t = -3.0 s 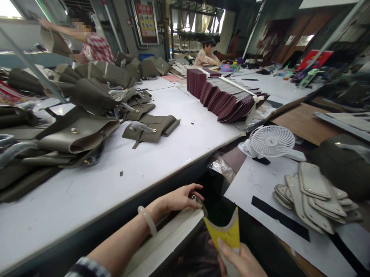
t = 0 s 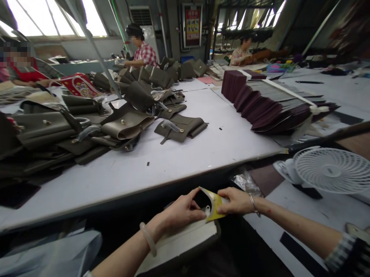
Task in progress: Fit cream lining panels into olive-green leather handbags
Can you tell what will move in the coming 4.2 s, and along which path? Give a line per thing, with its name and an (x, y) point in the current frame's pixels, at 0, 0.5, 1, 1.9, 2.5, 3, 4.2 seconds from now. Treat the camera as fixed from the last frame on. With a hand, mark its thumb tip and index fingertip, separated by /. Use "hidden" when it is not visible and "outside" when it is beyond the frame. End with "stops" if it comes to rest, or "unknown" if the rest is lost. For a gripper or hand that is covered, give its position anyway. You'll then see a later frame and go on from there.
yellow notched scraper tool: (215, 204) (217, 210) (218, 210) (219, 214) (219, 223) (219, 235) (211, 196)
olive-green leather handbag: (182, 242) (186, 239) (188, 238) (191, 240) (183, 247) (175, 244) (181, 239)
left hand: (205, 217)/(201, 189) (207, 213)/(205, 194) (205, 210)/(209, 201) (206, 210)/(205, 214) (206, 214)/(203, 218) (201, 211)/(206, 214) (202, 210)/(207, 217)
right hand: (216, 213)/(222, 210) (206, 196)/(216, 198) (205, 195)/(216, 197) (206, 198)/(215, 201) (206, 204)/(216, 209) (209, 213)/(221, 223) (209, 211)/(206, 205)

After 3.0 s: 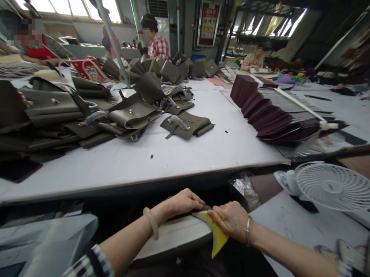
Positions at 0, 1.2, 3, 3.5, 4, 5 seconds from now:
yellow notched scraper tool: (217, 234) (212, 196) (147, 223) (136, 226) (133, 225) (138, 223)
olive-green leather handbag: (173, 237) (180, 232) (163, 236) (152, 237) (153, 237) (152, 241)
left hand: (203, 208)/(206, 212) (203, 208)/(207, 215) (146, 212)/(154, 208) (132, 218)/(138, 220) (118, 224)/(126, 219) (127, 241)/(127, 231)
right hand: (210, 212)/(219, 223) (210, 210)/(206, 203) (135, 217)/(148, 213) (114, 224)/(132, 216) (108, 235)/(124, 221) (115, 232)/(130, 219)

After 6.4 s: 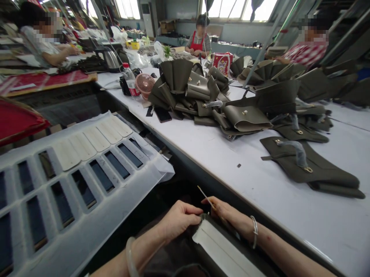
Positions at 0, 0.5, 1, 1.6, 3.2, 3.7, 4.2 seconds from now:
yellow notched scraper tool: (215, 209) (214, 202) (212, 203) (209, 207) (188, 274) (191, 264) (192, 263)
olive-green leather handbag: (225, 252) (224, 249) (222, 248) (230, 261) (242, 273) (242, 273) hidden
right hand: (214, 202)/(204, 206) (208, 216)/(200, 203) (207, 218)/(199, 207) (206, 220)/(196, 206) (185, 255)/(173, 250) (190, 248)/(179, 240) (194, 246)/(178, 239)

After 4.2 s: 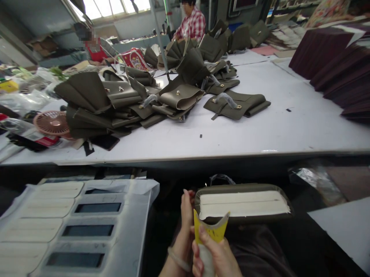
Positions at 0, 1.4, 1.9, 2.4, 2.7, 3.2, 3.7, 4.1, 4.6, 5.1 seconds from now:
yellow notched scraper tool: (209, 237) (213, 231) (218, 233) (230, 243) (283, 196) (278, 164) (275, 144) (273, 133) stops
olive-green leather handbag: hidden (250, 209) (251, 208) (257, 205) (235, 204) (248, 206) (248, 208) (249, 207) (246, 206) (237, 207)
right hand: (201, 224)/(190, 231) (203, 220)/(197, 248) (207, 220)/(204, 253) (222, 238)/(216, 265) (272, 191)/(259, 198) unknown

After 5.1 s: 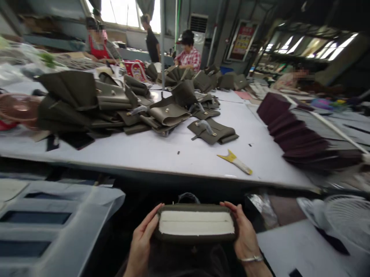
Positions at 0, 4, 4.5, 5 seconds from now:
olive-green leather handbag: (197, 225) (215, 217) stops
olive leather base panel with studs: hidden (313, 224) (241, 230) (200, 233)
right hand: (240, 204)/(227, 204) (369, 260)/(335, 248) unknown

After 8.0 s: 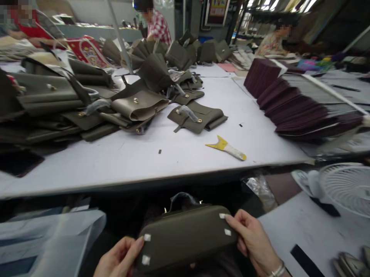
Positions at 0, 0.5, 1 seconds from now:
olive-green leather handbag: (185, 209) (184, 212) (185, 236)

